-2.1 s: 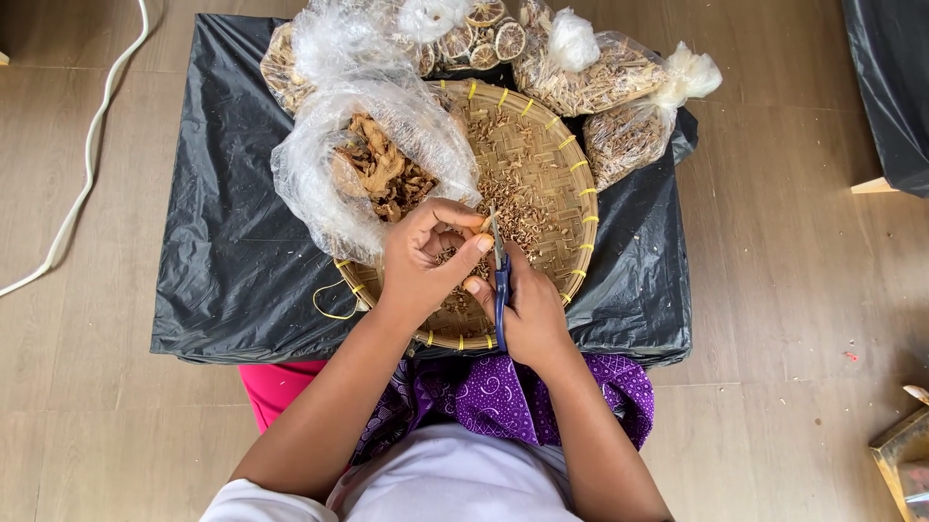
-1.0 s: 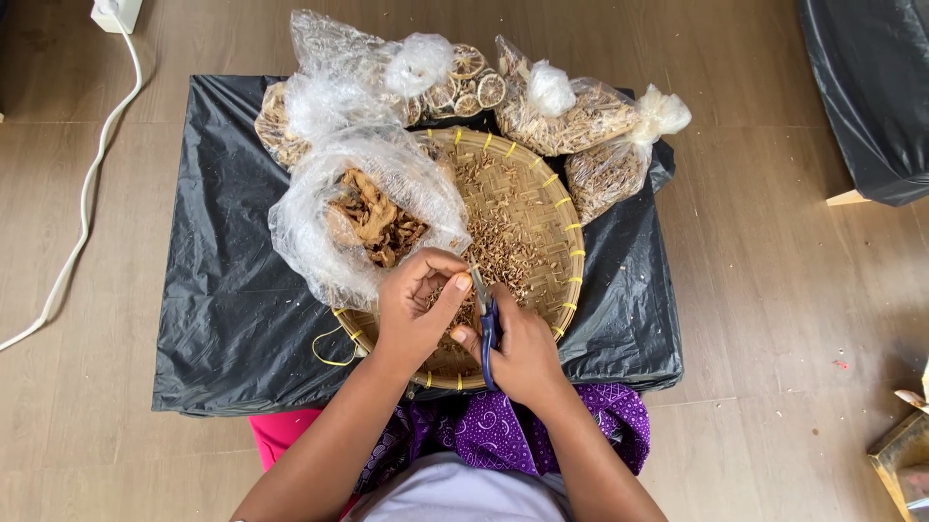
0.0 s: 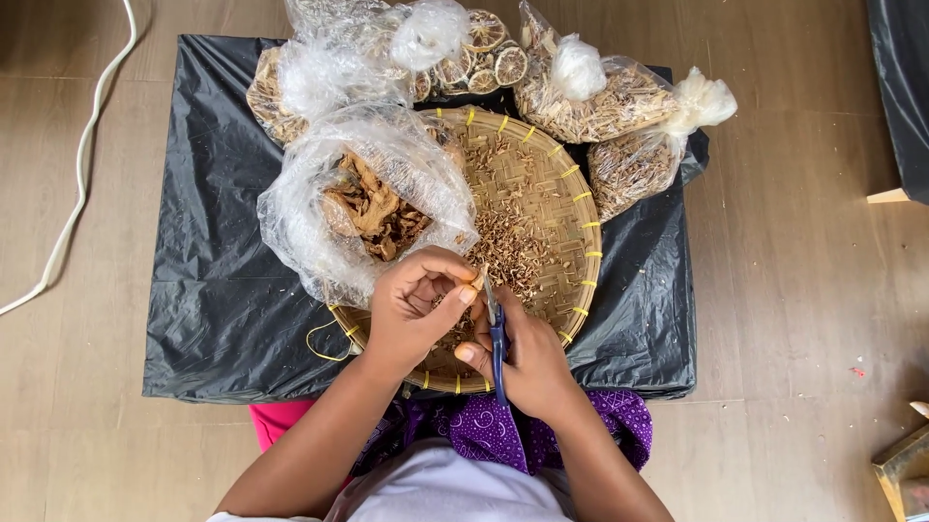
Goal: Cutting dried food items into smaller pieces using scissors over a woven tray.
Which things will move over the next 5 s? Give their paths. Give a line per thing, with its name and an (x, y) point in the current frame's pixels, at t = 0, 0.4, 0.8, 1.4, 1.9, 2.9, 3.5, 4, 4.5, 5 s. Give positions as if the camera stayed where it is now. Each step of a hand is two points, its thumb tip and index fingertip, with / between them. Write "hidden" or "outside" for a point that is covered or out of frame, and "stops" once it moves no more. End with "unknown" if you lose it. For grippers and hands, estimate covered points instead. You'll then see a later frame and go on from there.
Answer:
small dried root slice: (479, 278) (476, 275) (475, 277) (475, 282) (477, 285) (458, 273) (466, 276) (465, 274) (470, 275) (475, 278)
left hand: (476, 291)/(470, 274) (480, 289)/(467, 274) (475, 289)/(464, 274) (477, 292)/(467, 282) (475, 293)/(469, 282) (457, 283)/(445, 253) (469, 291)/(464, 258) (470, 289)/(465, 255) (473, 293)/(466, 248) (476, 293)/(464, 261)
right hand: (461, 343)/(479, 310) (458, 352)/(478, 312) (465, 329)/(491, 297) (464, 332)/(491, 295) (457, 344)/(486, 297) (457, 355)/(481, 311) (457, 357)/(477, 323) (463, 344)/(488, 305) stops

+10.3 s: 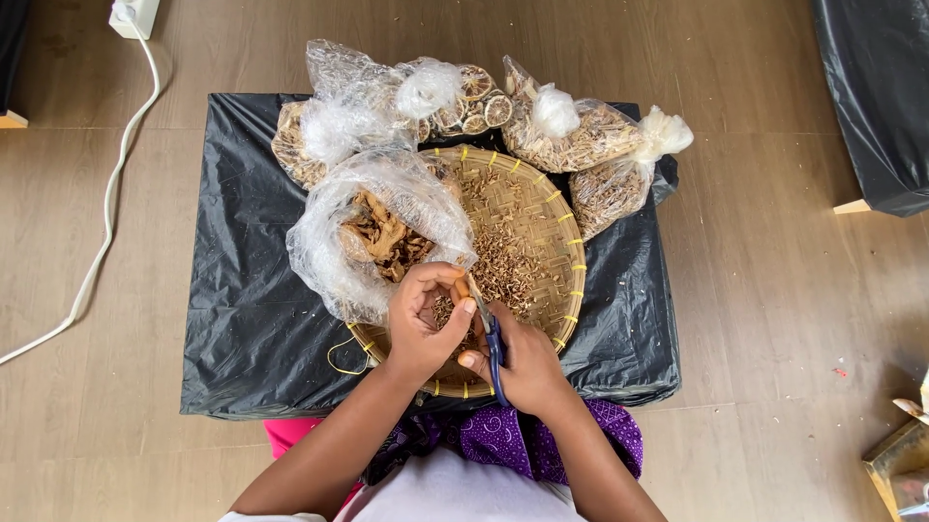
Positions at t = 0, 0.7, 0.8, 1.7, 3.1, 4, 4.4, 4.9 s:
blue-handled scissors: (492, 335) (499, 332) (499, 331) (518, 332) (496, 328) stops
small dried root slice: (469, 286) (484, 287) (484, 287) (402, 240) hidden hidden hidden hidden
left hand: (474, 296)/(459, 268) (484, 293)/(477, 282) (485, 295)/(478, 282) (400, 254)/(400, 228) (409, 246)/(406, 226) (388, 220)/(399, 209) (351, 225)/(376, 187) (345, 223)/(375, 182)
right hand: (463, 354)/(482, 330) (466, 336)/(478, 336) (473, 336)/(485, 344) (488, 344)/(493, 345) (464, 338)/(460, 315) stops

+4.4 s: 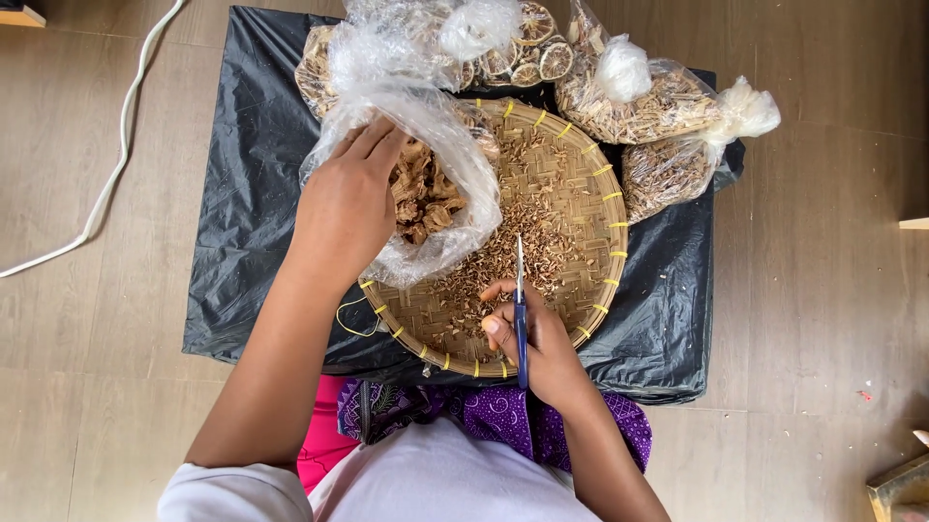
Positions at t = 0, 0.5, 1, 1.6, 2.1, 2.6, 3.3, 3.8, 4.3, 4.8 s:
blue-handled scissors: (520, 310) (520, 309) (521, 310) (519, 313) (519, 314) (518, 311) (528, 309) (583, 210) (566, 205) (566, 201)
left hand: (375, 178)/(406, 138) (367, 175)/(407, 132) (374, 203)/(395, 163) (393, 159)/(388, 146) (386, 191)/(404, 164) (393, 187)/(396, 172) (462, 279)/(474, 269) (532, 230)/(550, 214) stops
right hand: (487, 317)/(484, 295) (487, 317)/(484, 293) (487, 317)/(483, 295) (485, 319)/(483, 296) (485, 320)/(483, 297) (484, 318)/(482, 296) (488, 318)/(483, 295) (544, 216)/(549, 200) (532, 209)/(541, 189) (529, 206)/(537, 186)

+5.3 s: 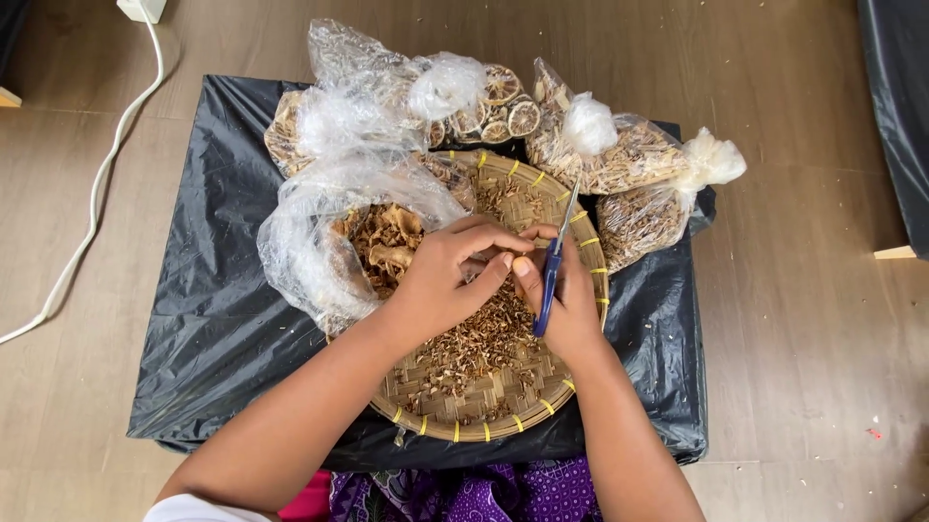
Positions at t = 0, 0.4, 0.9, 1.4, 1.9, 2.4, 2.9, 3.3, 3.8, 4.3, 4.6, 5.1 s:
blue-handled scissors: (555, 257) (527, 294) (523, 313) (522, 319) (522, 318) (520, 319) (519, 321) (520, 316) (518, 318) (514, 297) (518, 290) (508, 309)
tan dried root slice: (514, 255) (511, 248) (509, 259) (504, 257) (500, 256) (501, 264) (499, 269) (496, 259) (494, 261) (484, 242) (491, 237) (478, 262)
left hand: (506, 258)/(528, 245) (503, 257)/(502, 237) (503, 267)/(505, 252) (492, 256)/(498, 249) (491, 257)/(489, 245) (493, 267)/(493, 257) (489, 263)/(491, 260) (487, 256)/(490, 251) (488, 259)/(488, 254) (475, 241)/(477, 234) (493, 238)/(478, 236) (479, 265)/(469, 269)
right hand: (520, 260)/(523, 236) (489, 310)/(504, 274) (491, 320)/(495, 306) (483, 334)/(491, 313) (492, 324)/(503, 322) (489, 321)/(498, 318) (481, 333)/(496, 324) (484, 325)/(498, 319) (490, 325)/(498, 326) (481, 313)/(494, 307) (483, 314)/(503, 302) (470, 342)/(485, 310)

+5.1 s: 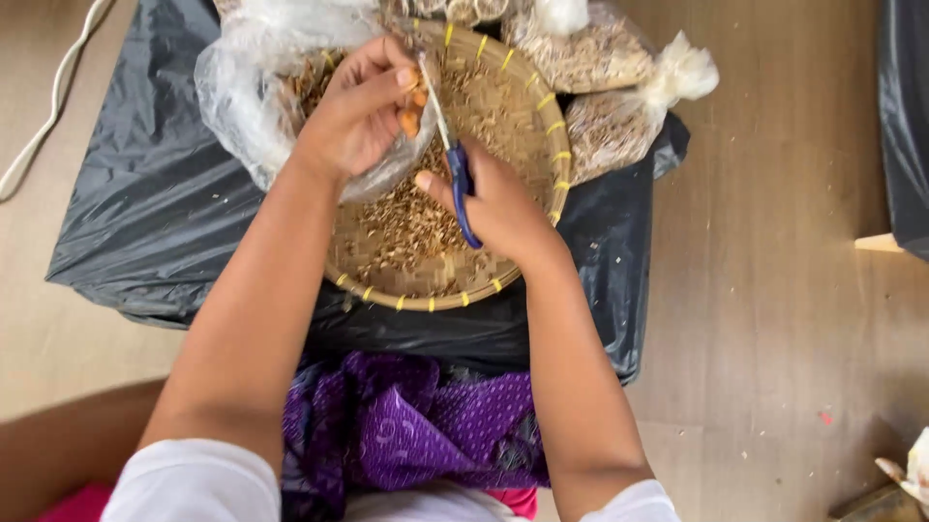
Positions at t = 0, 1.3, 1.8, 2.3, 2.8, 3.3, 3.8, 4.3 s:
blue-handled scissors: (454, 157) (462, 163) (461, 167) (468, 167) (466, 168) (453, 131) (450, 132) (454, 154)
tan dried root slice: (418, 80) (416, 99) (419, 106) (424, 108) (418, 101) (408, 53) (430, 67) (425, 78)
left hand: (420, 82)/(410, 90) (407, 101)/(409, 93) (409, 103)/(410, 98) (414, 108)/(413, 103) (410, 100)/(411, 97) (396, 46)/(401, 45) (415, 69)/(422, 70) (418, 79)/(420, 81)
right hand: (411, 178)/(434, 167) (443, 173)/(452, 151) (439, 178)/(449, 161) (448, 177)/(459, 155) (443, 178)/(454, 155) (417, 140)/(433, 123) (398, 144)/(418, 140) (420, 159)/(433, 169)

